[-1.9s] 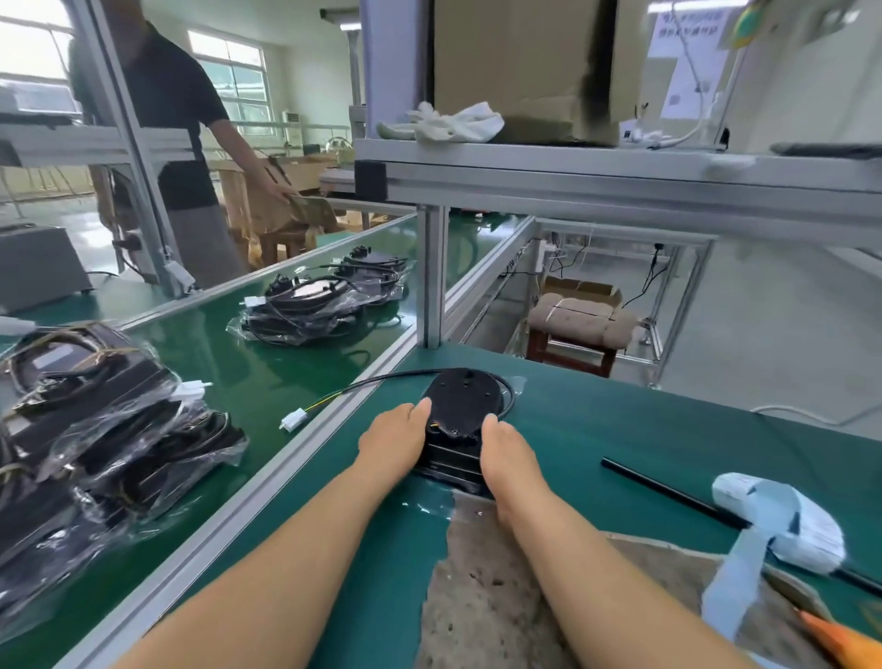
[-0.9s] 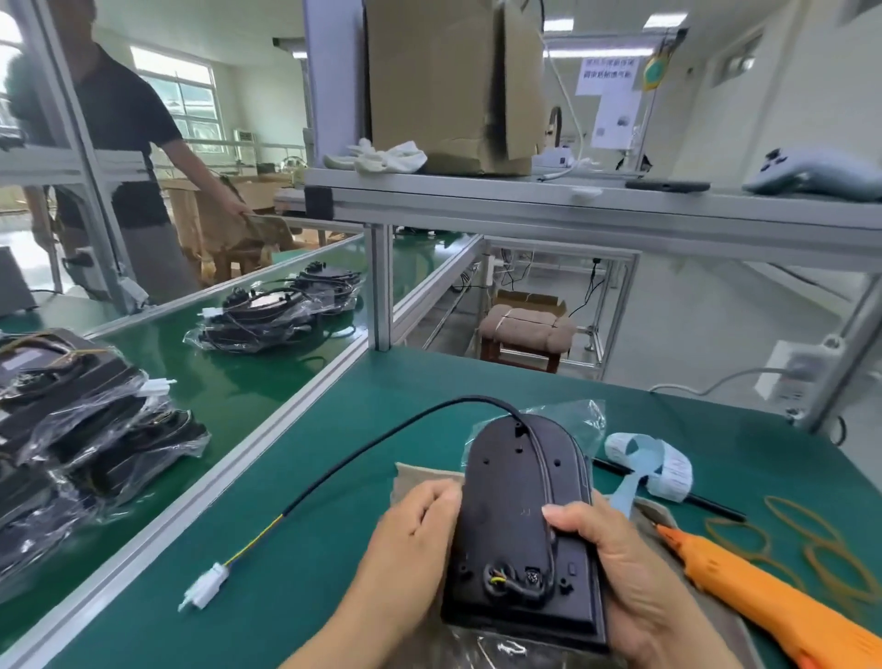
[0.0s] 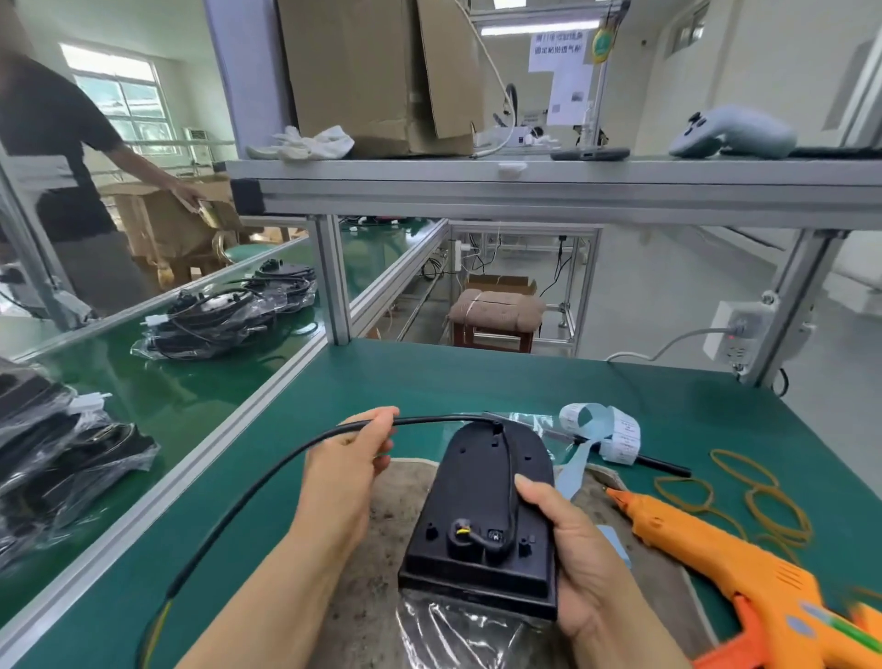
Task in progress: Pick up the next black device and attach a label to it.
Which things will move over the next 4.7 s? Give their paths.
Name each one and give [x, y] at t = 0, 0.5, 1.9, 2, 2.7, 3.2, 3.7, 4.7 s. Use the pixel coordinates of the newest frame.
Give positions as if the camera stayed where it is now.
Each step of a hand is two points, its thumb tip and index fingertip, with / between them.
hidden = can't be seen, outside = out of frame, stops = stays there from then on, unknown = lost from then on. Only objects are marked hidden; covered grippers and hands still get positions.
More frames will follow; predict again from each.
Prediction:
black and red tail light with cable and plastic wrap: [488, 513] [504, 510] [515, 495] [516, 496] [510, 490] [498, 502] [462, 522] [459, 538]
light blue strip of labels: [593, 439] [593, 439] [593, 439] [593, 439] [593, 439] [593, 439] [593, 439] [583, 463]
left hand: [386, 413]/[397, 411] [459, 547]/[469, 508] [511, 507]/[482, 522] [516, 512]/[491, 533] [518, 513]/[499, 522] [510, 383]/[499, 392] [443, 449]/[448, 444] [439, 476]/[434, 449]
right hand: [503, 489]/[480, 481] [524, 475]/[497, 473] [514, 478]/[519, 448] [513, 476]/[520, 448] [493, 492]/[508, 443] [477, 521]/[500, 434] [476, 479]/[471, 479] [571, 445]/[574, 460]

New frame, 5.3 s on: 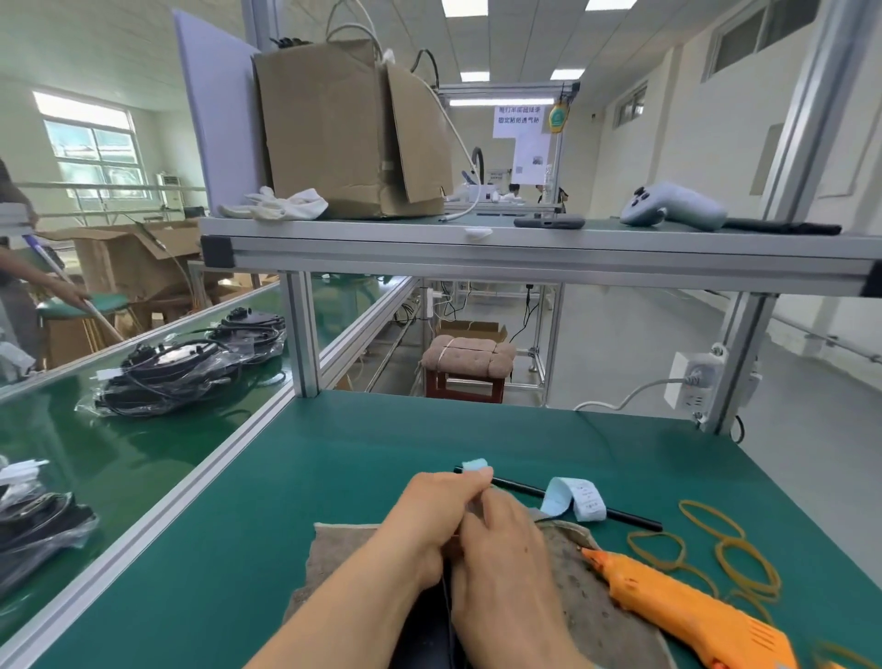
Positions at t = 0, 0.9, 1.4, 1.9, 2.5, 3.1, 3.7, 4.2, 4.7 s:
light blue strip of labels: [551, 499] [562, 488] [586, 505] [577, 509] [572, 518] [557, 524] [556, 529] [560, 532] [589, 643]
small white label: hidden hidden hidden hidden hidden [567, 461] [564, 488] [568, 488] [500, 515]
left hand: [496, 475]/[494, 492] [582, 491]/[565, 520] [578, 484]/[586, 503] [563, 500]/[569, 497] [575, 494]/[574, 486] [588, 512]/[567, 482] [557, 489]/[566, 467] [557, 493]/[557, 488] [484, 492]/[511, 480]
right hand: [451, 553]/[444, 494] [542, 463]/[532, 456] [555, 454]/[541, 436] [558, 453]/[540, 445] [566, 463]/[560, 445] [564, 463]/[549, 473] [564, 467]/[540, 480] [566, 475]/[556, 480] [535, 486]/[528, 460]

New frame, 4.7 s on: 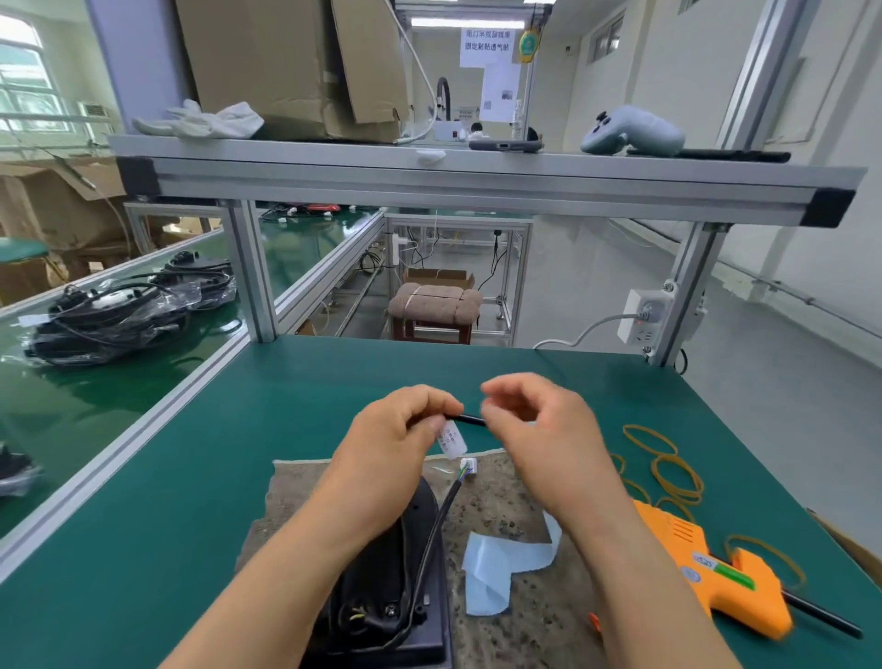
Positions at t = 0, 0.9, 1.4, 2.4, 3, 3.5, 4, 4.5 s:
black and red tail light with cable and plastic wrap: [391, 577] [391, 577] [391, 577] [380, 573] [378, 574] [380, 569] [381, 567] [383, 556]
light blue strip of labels: [531, 545] [552, 458] stops
small white label: [451, 439] [373, 463] [382, 524] [381, 524] [382, 525] [378, 523] [379, 518] [382, 505]
left hand: [436, 419]/[462, 406] [370, 452]/[355, 481] [368, 504]/[354, 527] [368, 491]/[342, 494] [382, 490]/[382, 466] [367, 486]/[378, 469] [371, 472]/[384, 449] [373, 447]/[387, 443]
right hand: [485, 411]/[479, 387] [426, 476]/[419, 461] [433, 492]/[418, 490] [419, 465]/[429, 445] [373, 490]/[412, 491] [409, 497]/[413, 451] [402, 477]/[391, 464] [400, 466]/[390, 441]

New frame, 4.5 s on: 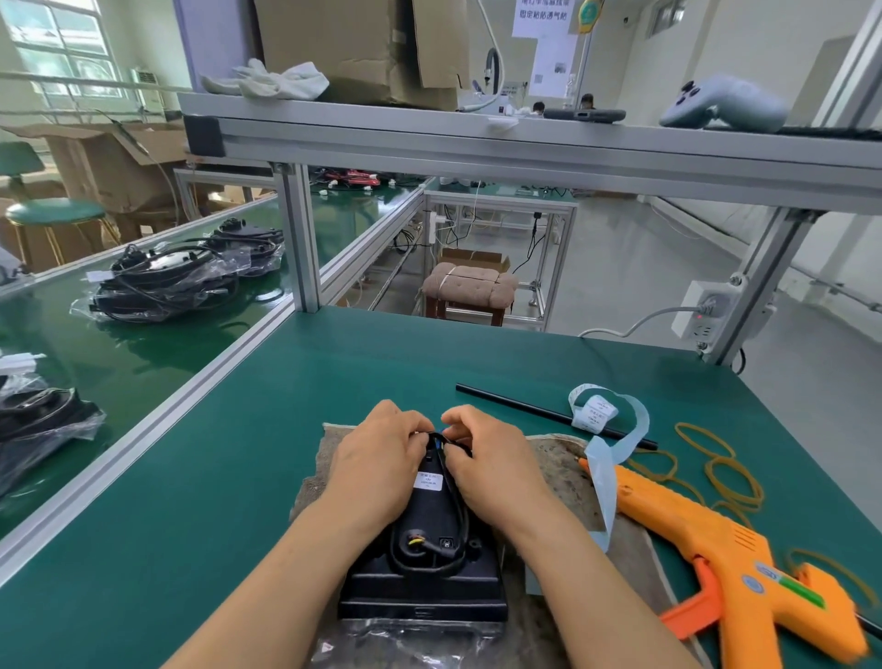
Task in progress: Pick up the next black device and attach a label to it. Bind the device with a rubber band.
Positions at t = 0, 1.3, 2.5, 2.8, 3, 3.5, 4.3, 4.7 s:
black and red tail light with cable and plastic wrap: [427, 531] [429, 540] [431, 536] [431, 536] [431, 536] [447, 535] [414, 469] [440, 488]
tan rubber band: [730, 513] [730, 513] [726, 503] [725, 501] [660, 450] [612, 433] [482, 390] [457, 405]
left hand: [420, 423]/[434, 420] [415, 458]/[413, 432] [384, 449]/[390, 445] [382, 446]/[389, 443] [398, 437]/[397, 424] [468, 460]/[447, 453] [412, 466]/[419, 377] [405, 491]/[432, 411]
right hand: [447, 444]/[436, 418] [492, 422]/[491, 416] [723, 501]/[746, 506] [728, 490]/[744, 501] [691, 437]/[685, 436] [498, 472]/[497, 474] [483, 361]/[482, 367] [434, 362]/[428, 398]

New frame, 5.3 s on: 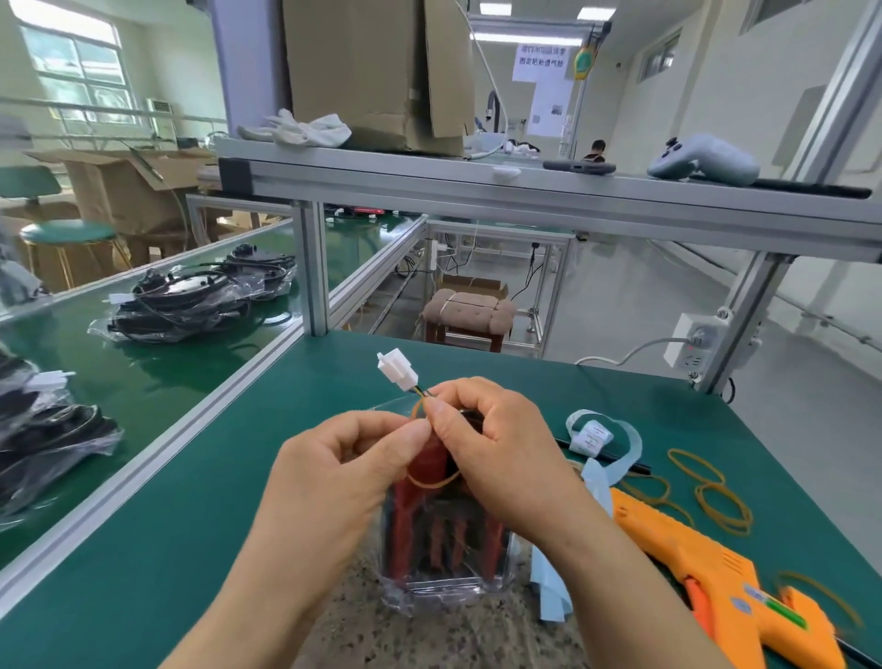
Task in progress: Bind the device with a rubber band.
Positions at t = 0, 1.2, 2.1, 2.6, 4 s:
black and red tail light with cable and plastic wrap: [448, 508] [455, 518] [453, 513] [440, 501] [488, 541]
tan rubber band: [431, 448] [460, 502] [464, 511] [441, 486] [490, 422]
left hand: [428, 432]/[425, 427] [382, 458]/[387, 448] [400, 445]/[412, 441] [399, 419]/[390, 437] [469, 513]/[481, 444]
right hand: [423, 402]/[422, 431] [521, 473]/[492, 425] [516, 499]/[490, 429] [525, 462]/[503, 406] [488, 404]/[458, 433]

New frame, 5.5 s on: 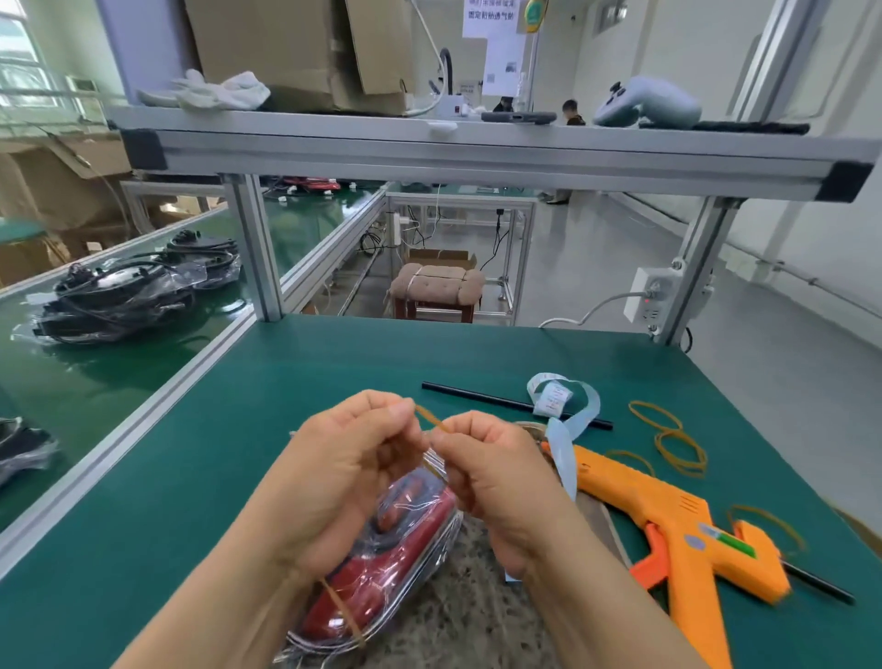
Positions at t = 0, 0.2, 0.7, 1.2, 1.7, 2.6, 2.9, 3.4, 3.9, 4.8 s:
black and red tail light with cable and plastic wrap: [386, 559] [386, 559] [367, 538] [394, 469] [371, 512] [370, 522] [369, 525] [344, 534] [359, 519] [343, 491]
tan rubber band: [342, 610] [342, 610] [325, 586] [351, 558] [362, 602] [358, 611] [355, 611] [350, 612] [359, 603] [336, 584]
tan rubber band: [430, 435] [434, 420] [424, 468] [424, 409] [376, 473] [376, 504] [374, 507] [373, 505] [360, 541] [316, 468]
left hand: [417, 414]/[418, 431] [425, 426]/[417, 429] [395, 415]/[373, 426] [384, 329]/[372, 364] [312, 377]/[308, 430] [319, 547]/[350, 457] [222, 551]/[318, 478] [291, 437]/[314, 447] [296, 464]/[310, 474] [252, 472]/[263, 449]
right hand: [418, 442]/[429, 446] [443, 425]/[439, 434] [488, 498]/[474, 493] [498, 406]/[469, 377] [492, 433]/[447, 393] [508, 474]/[445, 439] [506, 488]/[442, 449] [490, 507]/[423, 478] [466, 530]/[414, 479] [367, 459]/[381, 404]

